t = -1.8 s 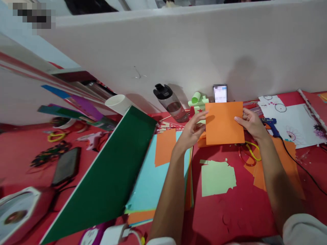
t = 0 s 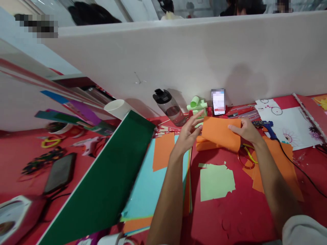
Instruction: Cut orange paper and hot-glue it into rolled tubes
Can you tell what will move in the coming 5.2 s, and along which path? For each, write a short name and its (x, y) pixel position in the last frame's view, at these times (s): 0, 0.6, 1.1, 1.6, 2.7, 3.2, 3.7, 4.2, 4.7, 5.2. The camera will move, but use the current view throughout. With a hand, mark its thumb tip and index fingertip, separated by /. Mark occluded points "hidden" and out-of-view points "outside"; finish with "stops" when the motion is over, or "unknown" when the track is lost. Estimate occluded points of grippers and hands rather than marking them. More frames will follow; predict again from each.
orange paper sheet: (221, 133) (221, 131) (216, 120) (217, 119) (215, 127) (218, 128) stops
left hand: (204, 126)/(204, 112) (206, 128)/(209, 122) (201, 121)/(190, 106) (204, 126)/(200, 112) (197, 127)/(202, 123) (204, 129)/(208, 127) (205, 128)/(207, 127) (207, 127)/(206, 129) (204, 126)/(204, 127) (206, 129)/(201, 129)
right hand: (226, 127)/(229, 130) (230, 120)/(227, 122) (229, 120)/(233, 125) (229, 122)/(229, 121) (230, 128)/(225, 123) (235, 125)/(226, 124) (233, 122)/(229, 119) (231, 123)/(233, 124) stops

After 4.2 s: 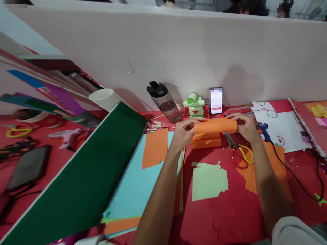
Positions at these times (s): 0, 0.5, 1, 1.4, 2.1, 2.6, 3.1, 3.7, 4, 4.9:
orange paper sheet: (215, 127) (216, 126) (216, 126) (215, 126) (225, 125) (224, 125) (223, 125) (224, 127) (224, 126) (222, 128)
left hand: (203, 126)/(203, 127) (200, 125)/(200, 125) (202, 127)/(197, 127) (201, 127)/(195, 128) (203, 125)/(203, 120) (203, 121)/(205, 124) (207, 125)/(203, 130) (207, 125)/(204, 131) stops
right hand: (229, 123)/(230, 124) (229, 124)/(231, 125) (230, 124)/(231, 123) (230, 125)/(231, 125) (233, 122)/(240, 117) (233, 122)/(239, 117) (233, 124)/(237, 118) (233, 125)/(238, 118) (233, 125)/(238, 118) (229, 130)/(234, 121)

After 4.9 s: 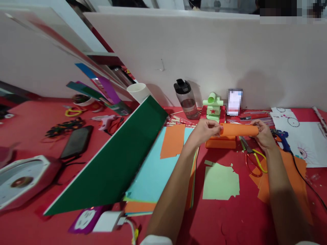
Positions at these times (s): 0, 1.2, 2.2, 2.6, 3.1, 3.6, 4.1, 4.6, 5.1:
orange paper sheet: (239, 131) (239, 131) (232, 126) (232, 126) (234, 126) (234, 128) (239, 130) (239, 131) (240, 128)
left hand: (224, 130)/(220, 133) (223, 132)/(221, 134) (217, 126)/(216, 127) (218, 127)/(215, 128) (219, 128)/(216, 130) (218, 129)/(216, 133) (224, 133)/(221, 135) (226, 134)/(222, 136) (221, 129)/(220, 129)
right hand: (246, 133)/(251, 125) (246, 134)/(252, 124) (254, 125)/(259, 121) (255, 123)/(258, 121) (253, 123)/(256, 121) (250, 128)/(254, 122) (248, 132)/(249, 124) (248, 132)/(249, 124) (257, 124)/(256, 120)

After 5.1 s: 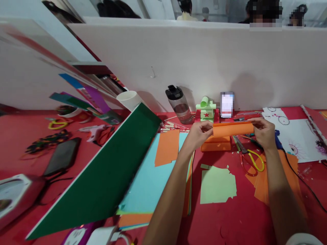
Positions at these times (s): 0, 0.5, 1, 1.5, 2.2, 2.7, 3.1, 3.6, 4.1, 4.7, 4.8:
orange paper sheet: (233, 129) (231, 128) (229, 129) (225, 128) (226, 128) (229, 128) (231, 130) (231, 130) (232, 130) (225, 131) (225, 131)
right hand: (249, 125)/(247, 121) (250, 125)/(248, 121) (247, 126)/(246, 120) (247, 125)/(246, 118) (245, 127)/(245, 119) (244, 128)/(244, 123) (242, 131)/(242, 124) (242, 132)/(243, 125) (243, 131)/(244, 126) (245, 128)/(243, 125) (245, 128)/(242, 125)

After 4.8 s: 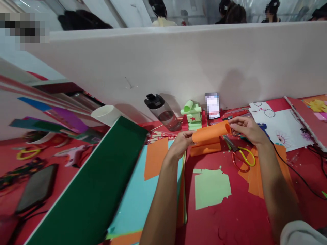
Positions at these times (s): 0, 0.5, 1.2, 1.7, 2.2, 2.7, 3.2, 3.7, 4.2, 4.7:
orange paper sheet: (212, 132) (212, 133) (214, 129) (215, 129) stops
left hand: (201, 139)/(202, 137) (201, 139)/(200, 139) (200, 134)/(200, 133) (201, 132)/(201, 131) (201, 132)/(202, 132) (202, 131)/(201, 130) (198, 132)/(197, 122) (199, 132)/(200, 131) (201, 130)/(200, 129) (199, 132)/(197, 122)
right hand: (229, 126)/(227, 124) (229, 127)/(227, 128) (231, 124)/(232, 122) (231, 125)/(233, 121) (232, 123)/(233, 120) (233, 123)/(233, 120) stops

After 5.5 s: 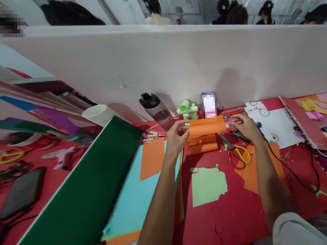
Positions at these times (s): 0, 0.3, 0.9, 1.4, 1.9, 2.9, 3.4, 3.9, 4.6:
orange paper sheet: (207, 127) (207, 127) (209, 129) (214, 130) (215, 129) (214, 135) (214, 134) (213, 134) (214, 131)
blue hot glue gun: (259, 126) (257, 126) (256, 126) (256, 106) (249, 113) (222, 125) (223, 123) (224, 124) (230, 121)
left hand: (194, 129)/(189, 123) (193, 130)/(188, 122) (195, 131)/(191, 123) (200, 132)/(196, 123) (200, 131)/(196, 123) (201, 132)/(200, 124) (201, 133)/(200, 124) (201, 132)/(199, 124) (200, 132)/(198, 124)
right hand: (232, 123)/(230, 118) (244, 123)/(243, 121) (256, 132)/(260, 130) (252, 117)/(255, 111) (242, 121)/(241, 117) (218, 130)/(227, 128) (219, 127)/(230, 127) (219, 128)/(230, 128) (225, 126)/(234, 125)

